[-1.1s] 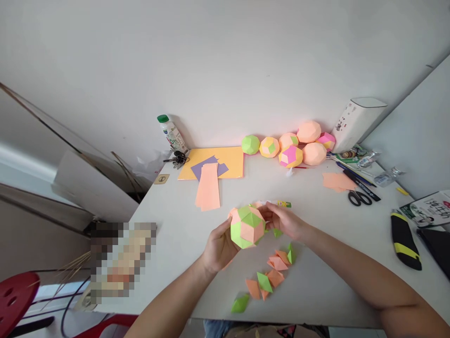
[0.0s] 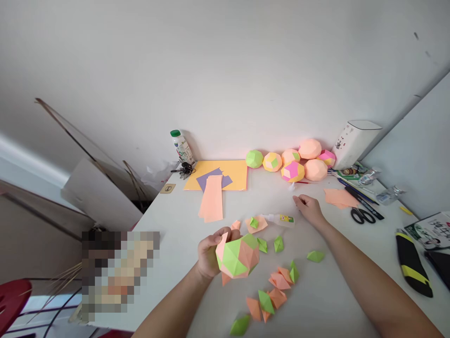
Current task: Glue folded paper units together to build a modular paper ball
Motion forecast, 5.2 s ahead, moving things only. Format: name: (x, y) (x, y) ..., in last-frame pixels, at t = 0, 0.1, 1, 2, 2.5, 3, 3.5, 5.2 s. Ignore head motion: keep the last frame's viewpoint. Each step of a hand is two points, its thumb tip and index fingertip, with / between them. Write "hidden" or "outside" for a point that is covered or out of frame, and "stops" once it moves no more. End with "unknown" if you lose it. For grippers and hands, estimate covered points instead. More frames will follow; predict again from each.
green and peach modular paper ball: (238, 255) (239, 256) (252, 269) (247, 272) (247, 268) (261, 251) (261, 255) (240, 244)
green folded paper unit: (278, 244) (278, 244) (278, 244) (278, 244) (278, 244) hidden hidden (264, 249)
left hand: (222, 238)/(219, 246) (224, 239)/(221, 247) (251, 260)/(243, 268) (242, 248)/(236, 258) (243, 246)/(240, 256) (235, 228)/(244, 228) (245, 235)/(257, 229) (229, 226)/(252, 227)
right hand: (294, 197)/(301, 207) (292, 199)/(301, 209) (288, 203)/(296, 212) (288, 202)/(296, 211) (265, 255)/(259, 253) (264, 237)/(268, 248) (268, 243)/(261, 245) (270, 245)/(269, 253)

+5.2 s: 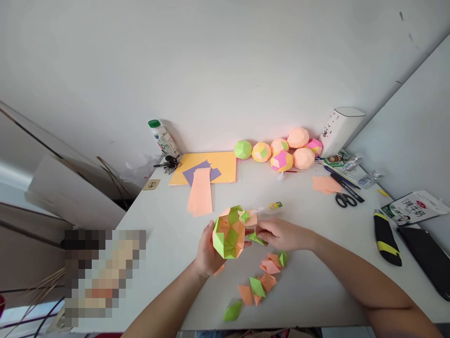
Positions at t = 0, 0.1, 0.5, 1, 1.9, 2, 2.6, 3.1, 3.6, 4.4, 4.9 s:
green and peach modular paper ball: (229, 235) (231, 236) (233, 238) (229, 229) (222, 228) (221, 227) (231, 230) (226, 227) (225, 234) (221, 232) (219, 230)
small glue bottle with yellow label: (271, 207) (271, 207) (271, 207) (267, 208) (276, 213) (278, 210) (275, 214) (276, 214) (283, 219) (276, 220) (270, 222)
green folded paper unit: (254, 238) (255, 240) (251, 235) (249, 232) (245, 230) (244, 229) (250, 234) (248, 231) (251, 236) stops
left hand: (217, 218)/(241, 217) (219, 219)/(242, 220) (223, 219)/(244, 224) (219, 214)/(236, 213) (212, 213)/(231, 210) (211, 213)/(230, 210) (222, 215)/(241, 215) (217, 213)/(233, 207) (215, 217)/(237, 219) (212, 216)/(232, 217) (211, 215)/(232, 216)
right hand: (259, 234)/(259, 241) (256, 232)/(256, 240) (255, 237)/(259, 244) (273, 213)/(264, 207) (278, 221)/(269, 210) (282, 217)/(273, 208) (280, 220)/(270, 213) (279, 221)/(270, 212) (285, 229)/(277, 216) (279, 229)/(271, 216) (274, 232)/(267, 219)

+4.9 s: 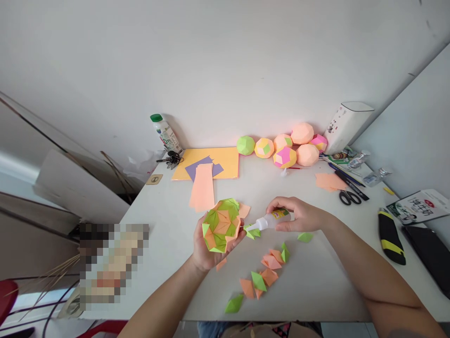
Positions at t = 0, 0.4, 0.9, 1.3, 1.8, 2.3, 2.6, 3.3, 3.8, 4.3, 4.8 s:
green and peach modular paper ball: (221, 225) (221, 225) (220, 225) (220, 225) (207, 218) (221, 227) (225, 232) (242, 228) (232, 221) (242, 229) (240, 229)
small glue bottle with yellow label: (274, 219) (276, 216) (279, 216) (274, 206) (268, 209) (271, 207) (271, 207) (271, 207) (271, 207) (268, 208) (278, 189)
green folded paper unit: (250, 231) (250, 230) (248, 230) (248, 229) (236, 217) (250, 227) (249, 227) (262, 226) (270, 215) (275, 225) (275, 225)
left hand: (213, 211)/(235, 212) (213, 210)/(235, 211) (212, 210)/(234, 211) (211, 211)/(233, 210) (198, 209)/(216, 203) (211, 212)/(232, 212) (213, 216)/(237, 214) (238, 240)/(232, 204) (221, 216)/(230, 204) (232, 227)/(240, 212) (233, 226)/(236, 209)
right hand: (277, 229)/(270, 215) (278, 227)/(273, 212) (281, 227)/(274, 213) (274, 215)/(272, 204) (269, 215)/(267, 208) (257, 241)/(253, 234) (253, 233)/(254, 232) (267, 223)/(266, 228) (273, 213)/(273, 215) (272, 214)/(269, 210) (279, 198)/(274, 185)

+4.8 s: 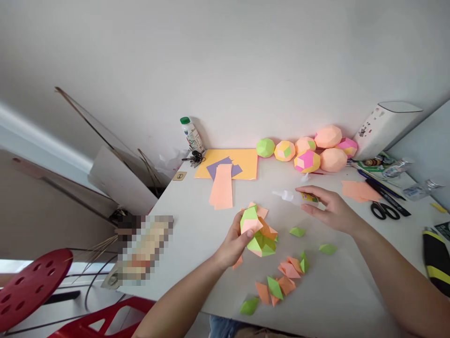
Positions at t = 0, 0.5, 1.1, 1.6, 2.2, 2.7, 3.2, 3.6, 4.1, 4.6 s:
small glue bottle with yellow label: (301, 196) (290, 222) (289, 222) (289, 221) (290, 222) (288, 225) (290, 225) (290, 222) (290, 221) (300, 206)
left hand: (252, 230)/(254, 213) (249, 223)/(250, 213) (249, 225)/(250, 214) (249, 225)/(250, 213) (249, 225)/(250, 213) (250, 224)/(252, 213) (251, 224)/(253, 214) (251, 225)/(253, 214) (252, 225)/(252, 212) (245, 224)/(258, 216)
right hand: (300, 205)/(294, 192) (297, 229)/(285, 213) (295, 228)/(284, 214) (295, 227)/(283, 214) (295, 228)/(283, 217) (294, 231)/(282, 220) (293, 232)/(282, 220) (295, 229)/(284, 215) (295, 228)/(283, 215) (298, 213)/(289, 200)

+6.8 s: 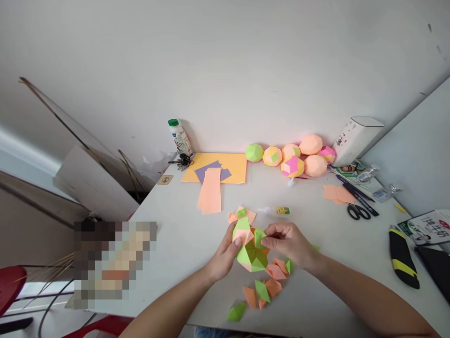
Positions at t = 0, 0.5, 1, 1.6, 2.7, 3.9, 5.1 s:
green and peach modular paper ball: (250, 246) (250, 245) (251, 245) (250, 242) (248, 247) (258, 233) (231, 222)
green folded paper unit: (259, 238) (259, 238) (259, 239) (257, 239) (255, 244) (268, 233) hidden
left hand: (239, 235)/(247, 222) (237, 235)/(246, 222) (241, 238)/(246, 222) (247, 238)/(246, 222) (250, 250)/(255, 234) (250, 234)/(259, 226) (217, 217)/(232, 204)
right hand: (260, 245)/(262, 243) (260, 242)/(262, 243) (259, 244)/(262, 245) (258, 242)/(263, 247) (256, 244)/(258, 248) (265, 230)/(268, 239) (270, 242)/(270, 237)

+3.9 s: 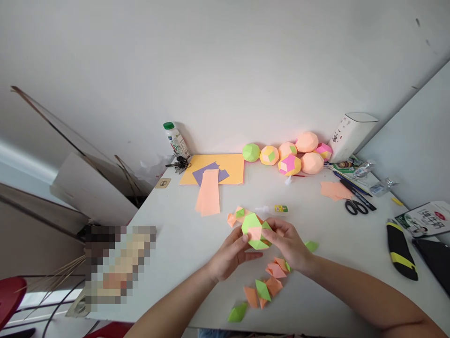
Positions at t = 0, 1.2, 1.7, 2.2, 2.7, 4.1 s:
green and peach modular paper ball: (256, 232) (229, 223) (236, 228) (233, 228) (231, 229) (229, 226)
small glue bottle with yellow label: (275, 208) (275, 208) (275, 208) (275, 208) (275, 208) (274, 218)
green folded paper unit: hidden (260, 238) (257, 235) (262, 220) (254, 228) (255, 229)
left hand: (249, 234)/(258, 225) (215, 218)/(230, 204) (222, 218)/(242, 213) (216, 217)/(242, 215) (214, 216)/(237, 213) (215, 212)/(237, 213)
right hand: (263, 229)/(266, 237) (269, 240)/(269, 236) (267, 238)/(264, 245) (269, 217)/(268, 222) (267, 228)/(259, 229) (283, 220)/(269, 221)

